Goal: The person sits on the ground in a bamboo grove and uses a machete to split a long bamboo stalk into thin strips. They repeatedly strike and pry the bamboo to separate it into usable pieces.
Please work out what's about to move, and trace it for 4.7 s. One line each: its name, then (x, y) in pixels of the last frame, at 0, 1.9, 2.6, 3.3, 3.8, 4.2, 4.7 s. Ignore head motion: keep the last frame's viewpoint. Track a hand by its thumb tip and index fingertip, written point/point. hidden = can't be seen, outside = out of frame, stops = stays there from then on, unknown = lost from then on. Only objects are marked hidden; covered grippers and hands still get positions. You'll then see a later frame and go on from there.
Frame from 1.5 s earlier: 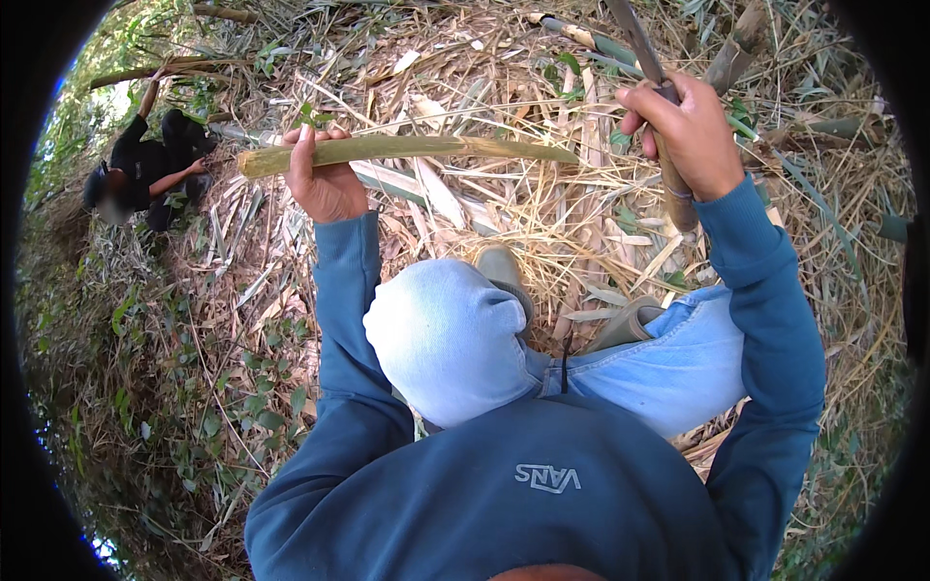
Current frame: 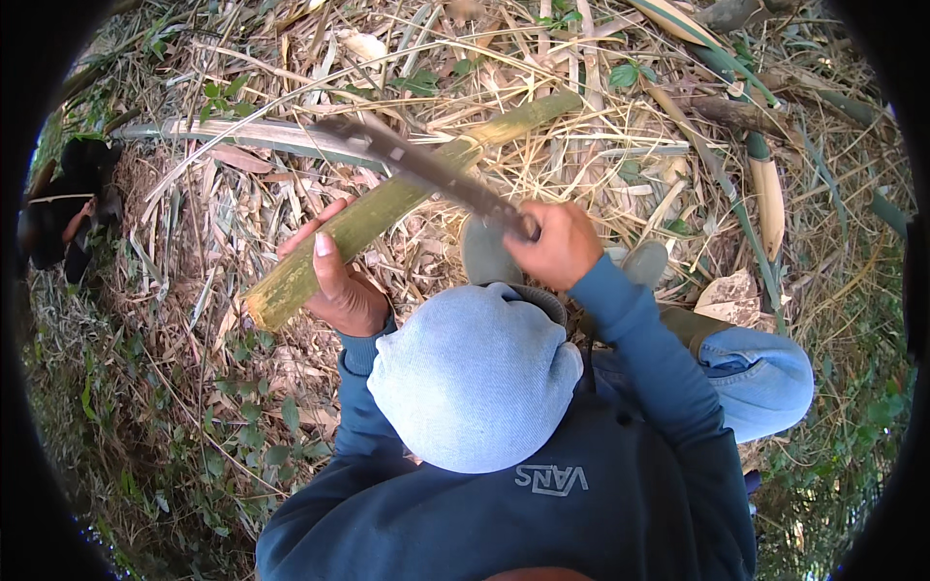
green split bamboo piece: (421, 182) (388, 192) (403, 214) (414, 208) (432, 221) (429, 217) (429, 207)
machete with perforated blade and wooden handle: (453, 186) (457, 171) (452, 188) (466, 186) (434, 214) (468, 179) (470, 184)
left hand: (320, 236)/(311, 221) (160, 262)/(197, 226) (167, 290)/(212, 249) (187, 306)/(229, 261) (204, 351)/(225, 295) (189, 348)/(229, 282) (201, 328)/(240, 273)
right hand: (509, 231)/(525, 228) (499, 242)/(513, 231) (504, 252)/(513, 241) (521, 249)/(533, 240) (500, 267)/(510, 248) (505, 254)/(517, 242) (519, 244)/(531, 240)

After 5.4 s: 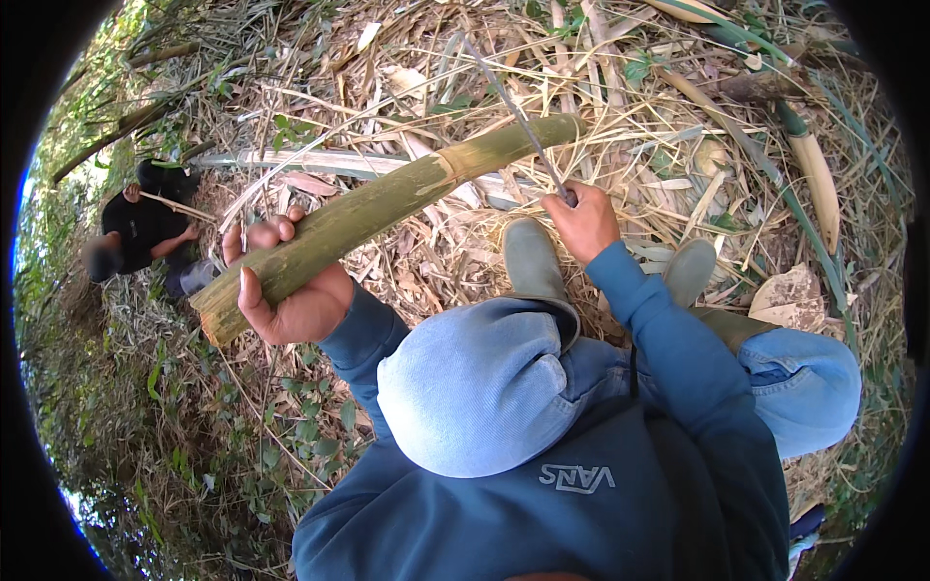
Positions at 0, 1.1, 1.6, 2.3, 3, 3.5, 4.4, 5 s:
green split bamboo piece: (407, 190) (421, 197) (424, 175) (302, 233) outside (573, 2) (397, 23) (387, 14)
machete with perforated blade and wooden handle: (533, 141) (514, 144) (609, 162) (509, 59) (591, 7) (627, 49) (475, 106) (463, 89)
left hand: (239, 283)/(232, 232) (272, 333)/(268, 284) (234, 319)/(232, 265) (127, 408)/(131, 349) (253, 36)/outside (524, 185)/(553, 166) (454, 243)/(476, 206) (461, 265)/(467, 223)
right hand: (546, 198)/(561, 211) (520, 209)/(539, 220) (588, 192)/(592, 205) (507, 156)/(503, 124) (571, 82)/(539, 64) (601, 42)/(555, 35) (582, 89)/(607, 66) (565, 27)/(595, 7)

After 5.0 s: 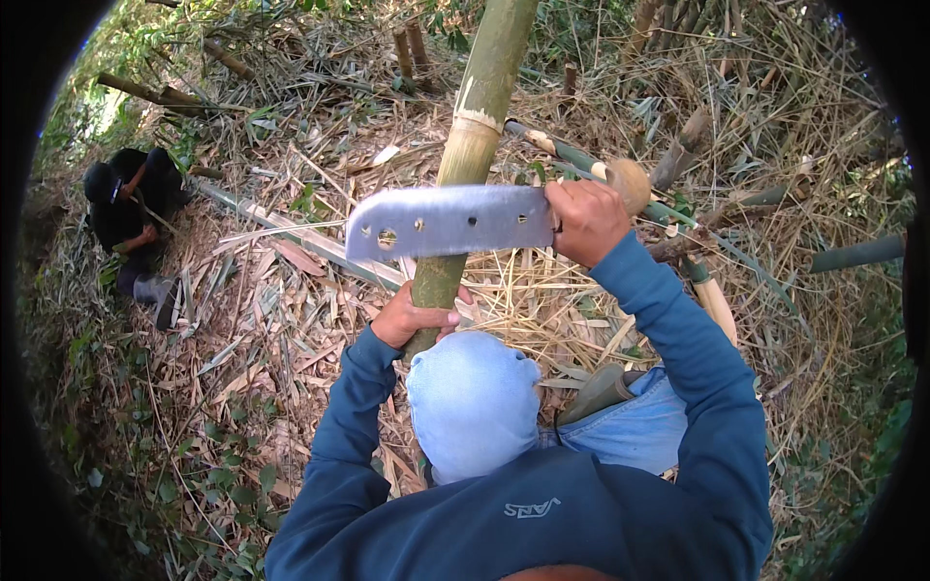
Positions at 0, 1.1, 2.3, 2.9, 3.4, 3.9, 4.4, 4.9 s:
green split bamboo piece: (466, 163) (473, 174) (481, 179) (495, 176) (498, 175) (502, 165) (502, 165) (486, 171)
machete with perforated blade and wooden handle: (487, 219) (500, 156) (516, 225) (521, 211) (553, 124) (609, 88) (506, 249) (549, 158)
left hand: (459, 319)/(464, 299) (450, 321)/(469, 308) (465, 320)/(474, 300) (470, 320)/(469, 298) (465, 325)/(461, 290) (464, 323)/(461, 298) (459, 320)/(441, 291) (452, 319)/(433, 294)
right hand: (547, 199)/(564, 190) (554, 178)/(572, 176) (569, 214)/(581, 201) (590, 213)/(595, 197) (608, 182)/(615, 170) (635, 157)/(648, 158) (575, 261)/(583, 239) (612, 202)/(624, 190)

